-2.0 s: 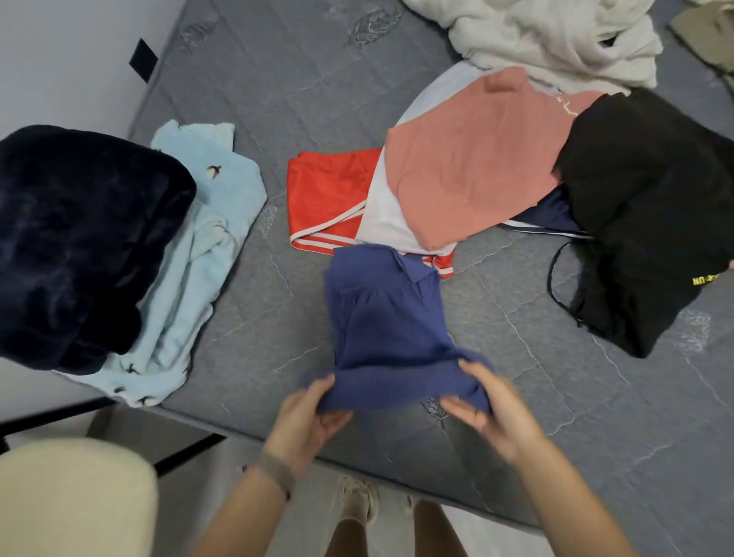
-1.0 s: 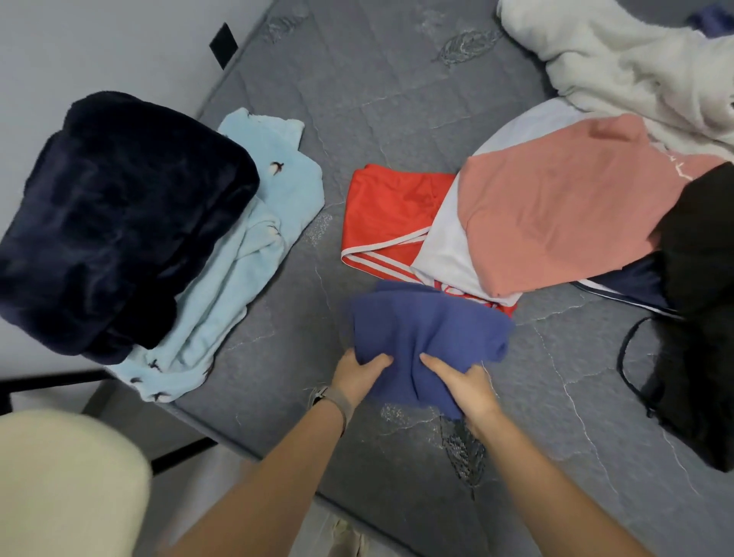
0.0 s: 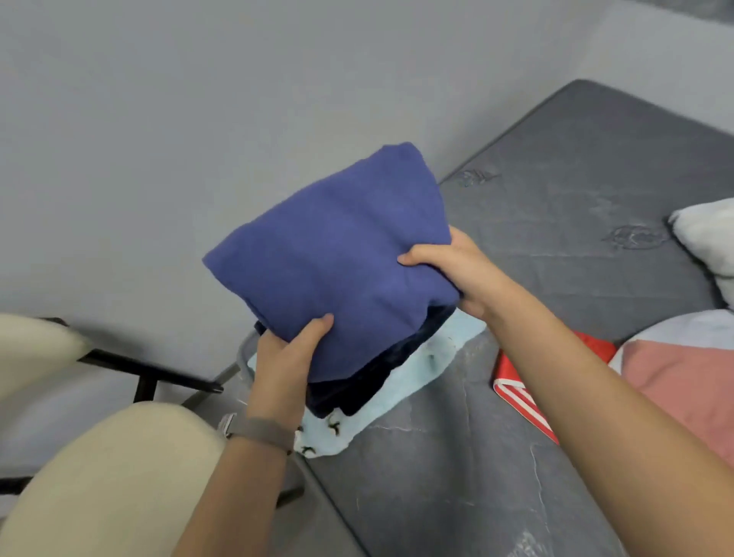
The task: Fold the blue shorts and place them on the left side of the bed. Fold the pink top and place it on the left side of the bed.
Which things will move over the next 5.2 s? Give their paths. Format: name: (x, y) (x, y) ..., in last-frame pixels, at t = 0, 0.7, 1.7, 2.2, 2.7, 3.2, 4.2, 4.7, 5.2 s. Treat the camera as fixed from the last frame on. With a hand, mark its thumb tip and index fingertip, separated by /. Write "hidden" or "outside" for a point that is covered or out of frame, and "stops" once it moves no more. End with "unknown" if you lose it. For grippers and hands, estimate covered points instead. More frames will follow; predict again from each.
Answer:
blue shorts: (338, 258) (321, 287) stops
pink button-up top: (688, 385) (688, 385) (697, 410) (680, 444) (621, 516) outside outside outside outside
left hand: (335, 316)/(319, 296) (367, 430)/(368, 421) (638, 464)/(635, 450) outside (708, 547)/(700, 550) outside unknown
right hand: (396, 262)/(397, 234) (553, 406)/(558, 386) outside outside outside/(725, 543) outside outside outside unknown

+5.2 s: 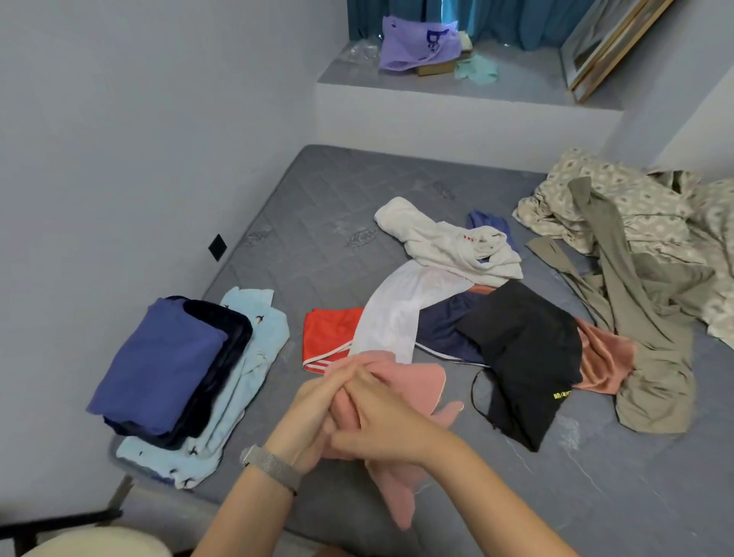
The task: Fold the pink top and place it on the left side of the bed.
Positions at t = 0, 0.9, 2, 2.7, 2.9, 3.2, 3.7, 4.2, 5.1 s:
pink button-up top: (401, 402) (377, 351) (412, 359) (393, 345) (382, 380) (369, 380) (352, 464) (387, 391) (389, 394)
left hand: (357, 366)/(374, 375) (288, 289)/(306, 277) (395, 361)/(388, 299) (387, 316)/(410, 316) (385, 353)/(399, 353) (366, 342)/(380, 342) (297, 455)/(281, 473) (345, 307)/(338, 311) (381, 363)/(383, 351)
right hand: (332, 425)/(325, 395) (461, 296)/(456, 304) (401, 286)/(388, 279) (405, 395)/(405, 334) (399, 399)/(391, 369) (383, 392)/(367, 386) (421, 460)/(424, 467) (433, 315)/(439, 310) (452, 367)/(465, 350)

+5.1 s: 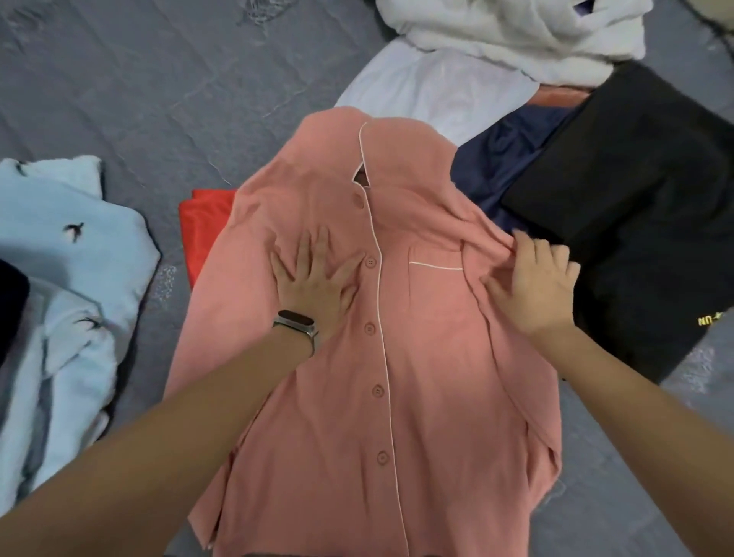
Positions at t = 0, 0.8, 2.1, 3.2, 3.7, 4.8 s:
pink button-up top: (373, 345) (369, 382) (399, 396) (376, 355) (368, 365) (370, 365)
left hand: (351, 288)/(354, 261) (429, 351)/(446, 370) (455, 195)/(445, 174) (417, 415)/(388, 393) (283, 428)/(279, 408) outside
right hand: (492, 280)/(520, 244) (466, 416)/(452, 364) outside (416, 546)/(430, 486) outside (323, 376)/(322, 375)

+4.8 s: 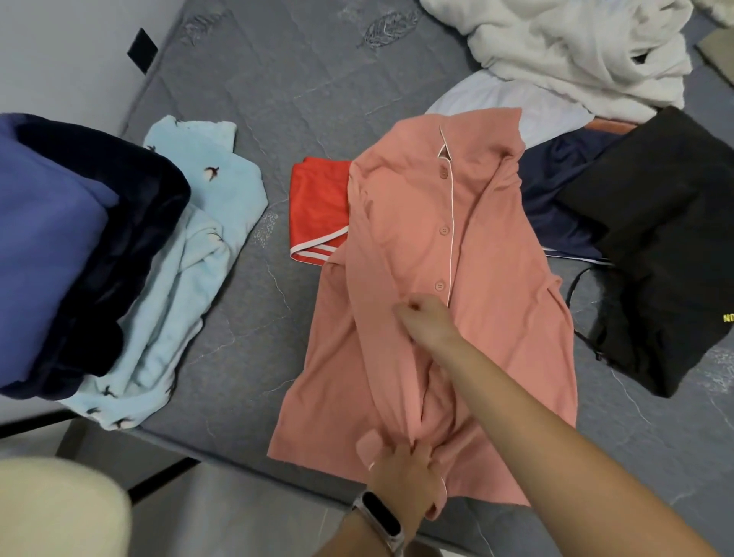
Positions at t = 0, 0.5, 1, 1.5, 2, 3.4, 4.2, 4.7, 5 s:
pink button-up top: (436, 304) (430, 315) (440, 312) (435, 311) (436, 304) (435, 389) (429, 402) stops
left hand: (423, 516)/(423, 504) (402, 420)/(409, 407) (355, 259)/(336, 246) (343, 228)/(343, 238) (397, 204)/(376, 199) (400, 456)/(405, 434) (347, 437)/(367, 458) (339, 330)/(318, 349) (334, 342)/(315, 369)
right hand: (396, 307)/(393, 309) (453, 352)/(452, 337) (538, 281)/(563, 262) (528, 241)/(533, 247) (473, 185)/(495, 171) (483, 480)/(474, 409) (522, 516)/(453, 446) (526, 345)/(542, 355) (532, 348)/(540, 364)

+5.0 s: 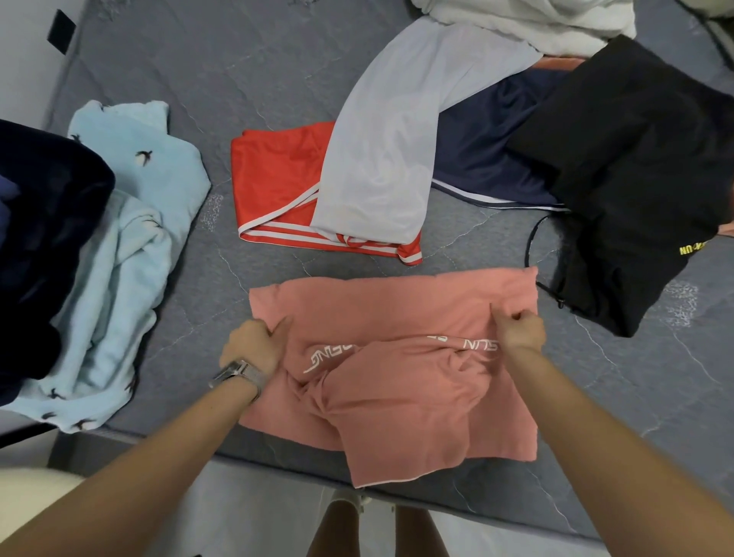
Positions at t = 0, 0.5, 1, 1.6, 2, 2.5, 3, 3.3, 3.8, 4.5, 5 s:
pink button-up top: (393, 365) (397, 352) (396, 351) (382, 348) (345, 344) (308, 343) (326, 341) (320, 348) (316, 340) outside outside
left hand: (290, 319)/(272, 348) (277, 259)/(289, 261) (283, 327)/(277, 328) (450, 389)/(423, 340) (402, 430)/(377, 363) (247, 350)/(244, 351) (261, 405)/(267, 415) (255, 408)/(260, 429) (264, 390)/(266, 390) unknown
right hand: (493, 302)/(504, 318) (497, 252)/(518, 248) (484, 295)/(505, 298) (462, 322)/(472, 311) (347, 323)/(348, 312) (303, 309)/(300, 269) (328, 267)/(356, 267) (338, 290)/(366, 248) (334, 290)/(342, 286) outside outside

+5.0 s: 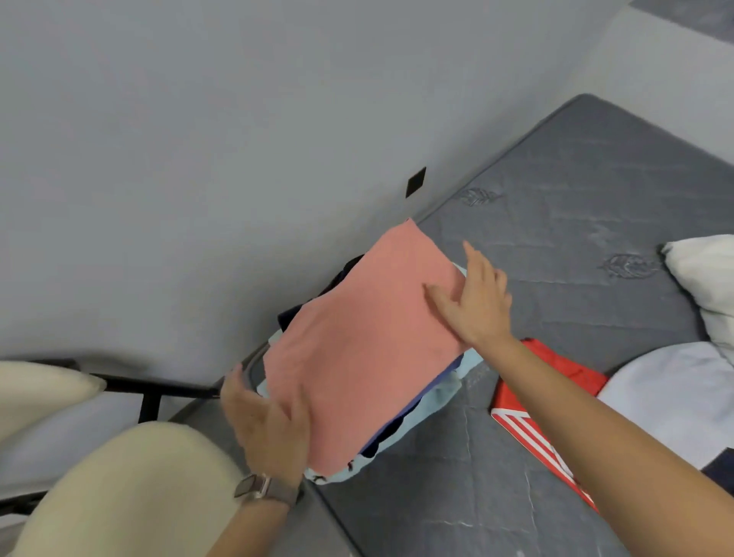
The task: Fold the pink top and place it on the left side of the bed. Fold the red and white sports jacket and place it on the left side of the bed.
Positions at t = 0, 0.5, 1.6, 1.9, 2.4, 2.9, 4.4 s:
pink button-up top: (365, 345) (378, 320) stops
red and white sports garment: (637, 408) (637, 408) (637, 408) (678, 456) outside outside outside
left hand: (299, 376)/(246, 357) (382, 392)/(356, 333) (544, 495)/(538, 481) (598, 518)/(588, 507) outside outside outside
right hand: (428, 285)/(464, 245) (372, 323)/(377, 283) (650, 485)/(648, 504) (713, 526)/outside outside outside outside

